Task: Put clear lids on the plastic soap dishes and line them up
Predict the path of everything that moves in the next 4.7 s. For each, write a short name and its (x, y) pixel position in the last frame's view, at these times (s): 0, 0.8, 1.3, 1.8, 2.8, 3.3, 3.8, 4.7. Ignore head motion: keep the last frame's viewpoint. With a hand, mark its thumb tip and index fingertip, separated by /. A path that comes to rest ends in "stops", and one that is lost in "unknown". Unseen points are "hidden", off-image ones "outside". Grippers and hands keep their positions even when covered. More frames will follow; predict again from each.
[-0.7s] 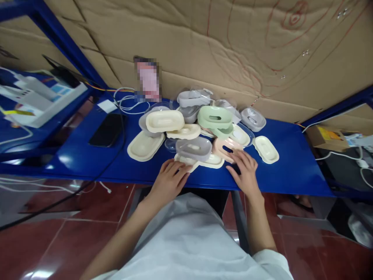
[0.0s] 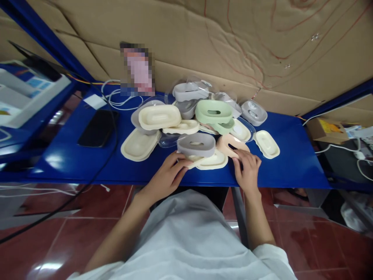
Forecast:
pink soap dish: (232, 147) (213, 160) (208, 166) (206, 165) (209, 165) (209, 165) (209, 165) (206, 166)
cream soap dish base: (210, 161) (205, 177) (203, 184) hidden hidden hidden hidden hidden
clear plastic lid: (168, 141) (168, 141) (168, 141) (168, 141) (201, 141) (203, 139) (207, 163) (206, 164)
cream soap dish base: (189, 159) (181, 147) stops
left hand: (186, 169)/(193, 164) (190, 174)/(195, 163) (195, 186)/(199, 177) (195, 181)/(197, 177) (187, 162)/(192, 159) (211, 154)/(200, 134) (196, 179)/(207, 161) (203, 179)/(210, 160)
right hand: (235, 159)/(233, 152) (221, 176)/(213, 168) (213, 184)/(209, 176) (210, 181)/(207, 173) (210, 180)/(223, 158) (208, 180)/(213, 160) (209, 179)/(224, 158) (212, 179)/(218, 158)

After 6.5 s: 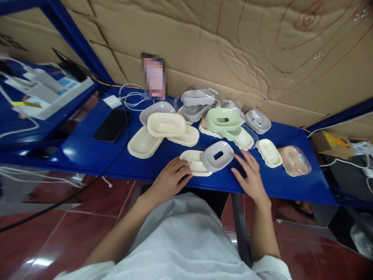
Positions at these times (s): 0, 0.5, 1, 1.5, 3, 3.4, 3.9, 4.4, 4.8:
grey soap dish: (219, 156) (203, 160) (201, 157) (202, 160) (203, 161) (202, 166) (198, 167) (199, 168) (234, 158)
clear plastic lid: (249, 138) (249, 138) (249, 138) (249, 138) (238, 160) (211, 164) (201, 164) (202, 165) (237, 156)
left hand: (190, 175)/(192, 175) (194, 178)/(198, 163) (195, 173)/(196, 162) (195, 172)/(197, 165) (195, 175)/(195, 166) (195, 177)/(196, 160) (196, 178)/(197, 156) stops
right hand: (234, 169)/(234, 156) (213, 174)/(207, 168) (209, 172)/(203, 163) (207, 175)/(202, 166) (234, 170)/(243, 157) (222, 178)/(220, 163) (202, 182)/(199, 165) (202, 182)/(198, 168) (237, 171)/(243, 153)

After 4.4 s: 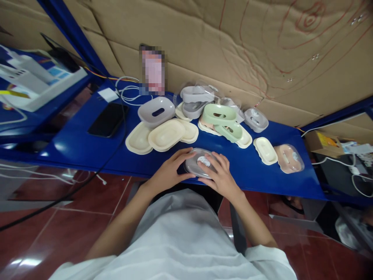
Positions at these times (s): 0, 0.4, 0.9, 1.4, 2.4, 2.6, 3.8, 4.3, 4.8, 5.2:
grey soap dish: (199, 163) (234, 154) (274, 129) (276, 134) stops
clear plastic lid: (202, 161) (237, 152) (276, 128) (278, 133) stops
green soap dish: (229, 131) (229, 131) (229, 131) (230, 130) (200, 155) (200, 155) (198, 156) (200, 155) (204, 157) (308, 130)
cream soap dish base: (167, 135) (167, 135) (166, 136) (188, 145) (199, 167) (198, 167) hidden hidden hidden hidden
clear plastic lid: (206, 91) (206, 91) (206, 91) (206, 91) (206, 91) (206, 91) (203, 149) (202, 153) (206, 156) (310, 129)
left hand: (194, 173)/(197, 154) (195, 172)/(197, 152) (183, 163)/(188, 153) (182, 160)/(189, 156) (191, 168)/(195, 161) (191, 168)/(195, 161) (191, 167)/(190, 145) (191, 167)/(191, 149) (191, 169)/(192, 149) (189, 161)/(191, 144)
right hand: (201, 178)/(198, 164) (235, 167)/(242, 149) (269, 132)/(279, 126) (229, 140)/(229, 133) (207, 169)/(201, 163) (205, 171)/(201, 164) (214, 165)/(215, 151) (209, 170)/(208, 157) (211, 173)/(212, 155) (299, 133)/(317, 132)

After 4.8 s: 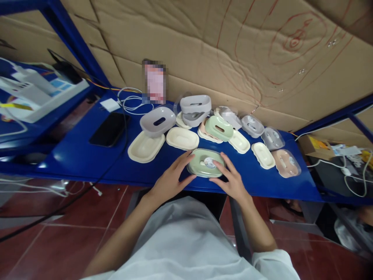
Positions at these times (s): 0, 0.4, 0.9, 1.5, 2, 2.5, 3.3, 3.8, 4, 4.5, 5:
green soap dish: (206, 163) (301, 135) (284, 138) (287, 142) stops
clear plastic lid: (208, 162) (303, 133) (286, 137) (288, 140) stops
green soap dish: (219, 128) (219, 128) (219, 128) (217, 133) (197, 154) (200, 157) (206, 160) (208, 158) (209, 156) (207, 154) (203, 157)
cream soap dish base: (182, 138) (182, 138) (189, 149) (196, 158) (196, 166) (198, 169) hidden hidden hidden hidden hidden
clear plastic lid: hidden hidden hidden hidden hidden hidden (176, 108) (171, 94) (185, 104) (199, 149) (200, 152)
left hand: (193, 175)/(194, 155) (191, 168)/(192, 151) (190, 172)/(198, 164) (188, 168)/(192, 158) (188, 167)/(191, 157) (188, 167)/(189, 160) (177, 112)/(170, 96) (169, 93)/(172, 86) (169, 108)/(172, 103) (183, 157)/(189, 154) (188, 163)/(190, 151)
right hand: (212, 179)/(214, 162) (293, 138)/(310, 136) (286, 138)/(288, 142) (223, 148)/(219, 141) (206, 169)/(201, 163) (205, 172)/(199, 164) (204, 172)/(200, 165) (204, 171)/(200, 165) (203, 173)/(201, 161) (208, 171)/(215, 154) (206, 170)/(209, 154)

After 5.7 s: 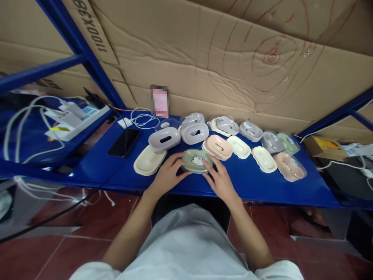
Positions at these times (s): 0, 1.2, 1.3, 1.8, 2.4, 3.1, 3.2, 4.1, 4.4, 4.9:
green soap dish: (197, 161) (197, 162) (196, 162) (165, 160) (140, 153) (139, 154) (143, 154) (154, 150) stops
clear plastic lid: (198, 159) (198, 160) (197, 160) (165, 158) (140, 150) (139, 150) (143, 150) (154, 147) stops
grey soap dish: (164, 138) (164, 138) (164, 138) (164, 138) (164, 138) (173, 152) (185, 154) (199, 166) stops
cream soap dish base: (150, 159) (150, 159) (150, 159) (150, 159) (179, 168) (188, 169) (188, 169) hidden hidden hidden
left hand: (190, 171)/(186, 165) (191, 172)/(190, 165) (192, 173)/(191, 163) (166, 174)/(156, 158) (148, 166)/(130, 152) (147, 168)/(126, 154) (150, 166)/(133, 152) (188, 180)/(194, 172) (183, 165)/(187, 159) (173, 134)/(167, 122)
right hand: (206, 174)/(203, 160) (206, 174)/(204, 160) (207, 174)/(204, 160) (199, 170)/(193, 156) (185, 184)/(181, 179) (183, 157)/(176, 158) (194, 165)/(184, 164) (202, 180)/(195, 175) (206, 181)/(200, 173) (206, 180)/(200, 172)

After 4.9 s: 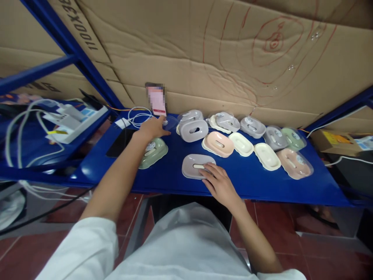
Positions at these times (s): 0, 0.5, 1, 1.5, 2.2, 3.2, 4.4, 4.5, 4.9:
grey soap dish: (198, 166) (199, 165) (199, 165) (190, 167) (162, 149) stops
clear plastic lid: (167, 123) (199, 160) (199, 162) (189, 163) (160, 146) stops
pink soap dish: (219, 143) (219, 143) (219, 143) (219, 143) (221, 148) (206, 167) (203, 168) stops
cream soap dish base: (205, 145) (205, 145) (205, 145) (205, 145) (207, 149) (203, 182) hidden hidden hidden
clear plastic lid: (227, 121) (227, 121) (227, 121) (227, 121) (227, 121) (227, 121) (229, 138) (221, 148) (200, 162)
left hand: (171, 133)/(165, 121) (192, 173)/(195, 157) (195, 179)/(198, 158) (188, 177)/(187, 160) (180, 161)/(178, 146) (194, 180)/(197, 176) (194, 180)/(197, 169) (194, 180)/(195, 163) (194, 180)/(195, 163)
right hand: (205, 180)/(199, 171) (205, 180)/(216, 157) (206, 179)/(204, 162) (205, 180)/(205, 161) (220, 162)/(219, 154) (212, 184)/(206, 176) (229, 143)/(235, 133) (224, 158)/(228, 148) (213, 177)/(209, 165)

